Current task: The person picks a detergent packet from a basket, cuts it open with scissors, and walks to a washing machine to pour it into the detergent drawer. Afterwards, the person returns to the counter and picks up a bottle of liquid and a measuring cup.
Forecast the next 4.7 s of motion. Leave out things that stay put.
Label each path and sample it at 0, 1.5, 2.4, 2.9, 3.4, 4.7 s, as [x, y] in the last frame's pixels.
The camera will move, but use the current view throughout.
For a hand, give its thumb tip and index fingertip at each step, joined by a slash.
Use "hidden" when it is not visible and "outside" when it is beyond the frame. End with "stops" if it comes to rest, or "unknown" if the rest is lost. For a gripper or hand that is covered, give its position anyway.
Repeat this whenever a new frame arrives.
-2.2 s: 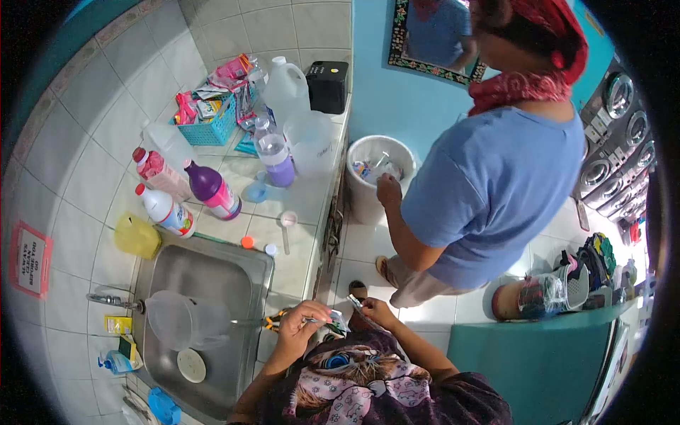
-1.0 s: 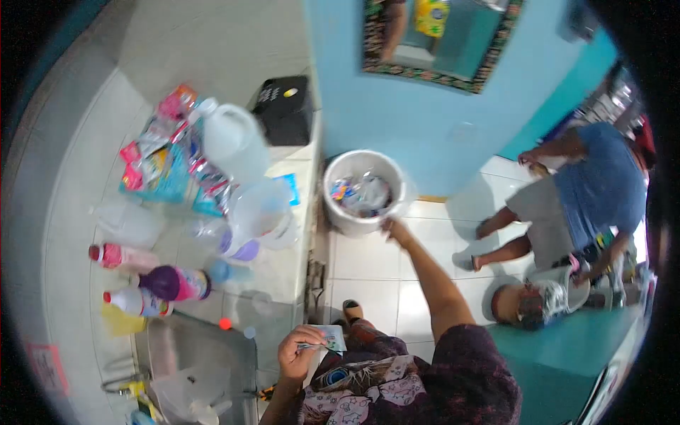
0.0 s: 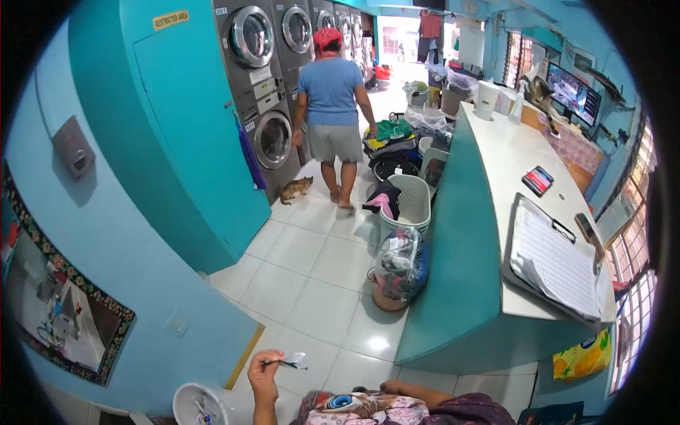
green detergent packet: [291, 361] [303, 120] [324, 88] [329, 79] [343, 75] [360, 71]
left hand: [278, 360]/[274, 360] [301, 120]/[301, 118] [322, 88]/[323, 87] [328, 79]/[328, 78] [342, 75]/[341, 74] [359, 71]/[359, 70]
right hand: [380, 395]/[379, 392] [302, 74]/[300, 72] [323, 71]/[321, 70] [361, 123]/[361, 123] [374, 115]/[373, 115] [376, 97]/[376, 98]

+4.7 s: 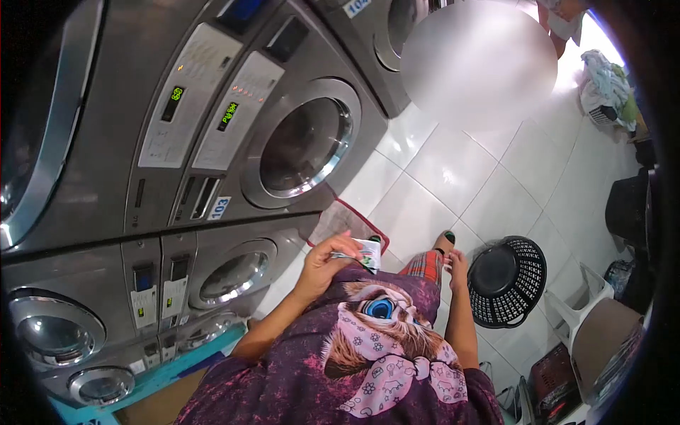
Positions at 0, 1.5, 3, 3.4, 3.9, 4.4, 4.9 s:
green detergent packet: [362, 254] [335, 55] outside outside outside outside outside
left hand: [353, 261]/[354, 257] [327, 59]/[327, 54] outside outside outside outside outside
right hand: [451, 256]/[450, 253] outside outside outside outside outside outside

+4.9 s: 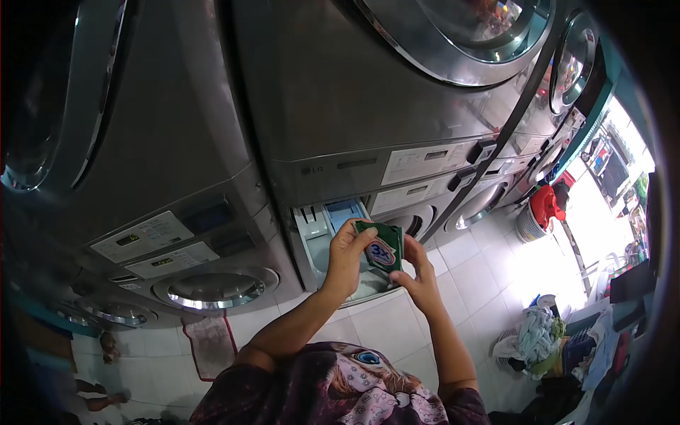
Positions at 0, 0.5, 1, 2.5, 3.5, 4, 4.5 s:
green detergent packet: [381, 246] [367, 236] [365, 234] [330, 246] [324, 246] [323, 246] [316, 242]
left hand: [372, 230]/[372, 226] [352, 219]/[351, 217] [358, 234]/[349, 220] [331, 242]/[343, 238] [327, 245]/[341, 239] [329, 244]/[341, 236] [331, 247]/[327, 242]
right hand: [391, 274]/[403, 237] [380, 252]/[380, 226] [383, 240]/[381, 229] [339, 256]/[345, 245] [332, 252]/[339, 251] [331, 254]/[333, 250] [314, 258]/[315, 255]

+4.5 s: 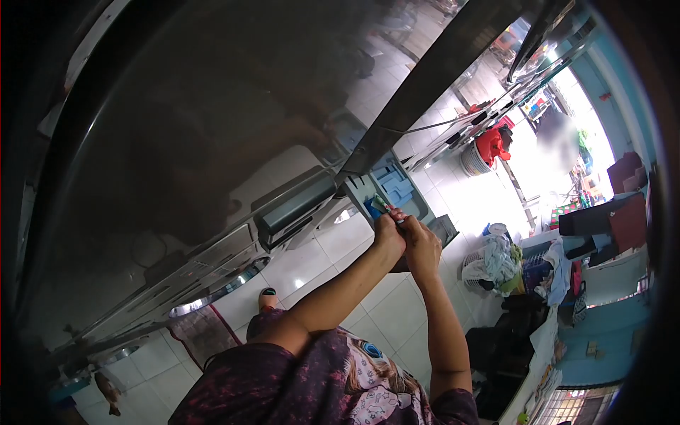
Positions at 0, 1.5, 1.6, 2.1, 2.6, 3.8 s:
green detergent packet: [389, 210] [399, 213] stops
left hand: [394, 212]/[391, 208] [406, 216]/[413, 212] [404, 214]/[412, 212] [400, 211]/[400, 202] [398, 206]/[399, 202] [401, 212]/[402, 209]
right hand: [406, 229]/[407, 226] [414, 224]/[417, 223] [413, 224]/[416, 222] [418, 230]/[417, 227] [419, 233]/[418, 232] [422, 225]/[419, 228]

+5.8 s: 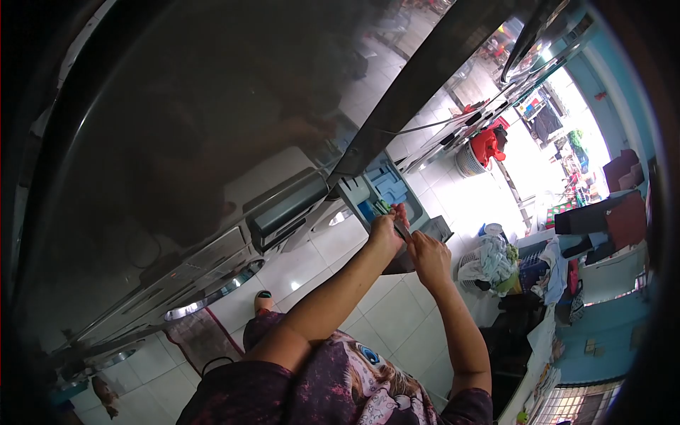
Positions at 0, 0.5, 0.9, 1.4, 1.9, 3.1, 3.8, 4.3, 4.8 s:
green detergent packet: [397, 224] [394, 226] [394, 226] [396, 228] [395, 230] [393, 223] [415, 210] [411, 230] [414, 237]
left hand: [393, 208]/[396, 204] [386, 205]/[388, 202] [380, 200]/[382, 205] [383, 198]/[382, 205] [375, 202]/[381, 208] [371, 200]/[385, 207] [354, 247]/[366, 244] [318, 257]/[325, 251] [315, 268]/[319, 263]
right hand: [409, 242]/[415, 244] [409, 246]/[415, 247] [406, 246]/[412, 246] [410, 250]/[416, 247] [411, 251]/[416, 249] [411, 243]/[414, 232] [433, 235]/[432, 224] [428, 254]/[430, 241] [430, 258]/[431, 249]

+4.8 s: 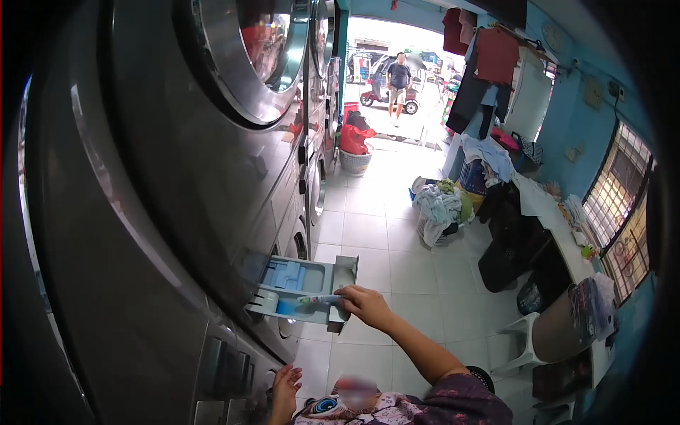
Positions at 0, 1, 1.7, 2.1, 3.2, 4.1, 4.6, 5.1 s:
green detergent packet: [320, 301] [302, 326] outside hidden hidden hidden hidden hidden
left hand: [290, 372]/[291, 366] [294, 396]/[294, 392] outside unknown
right hand: [345, 302]/[341, 295] [314, 331]/[301, 336] outside unknown

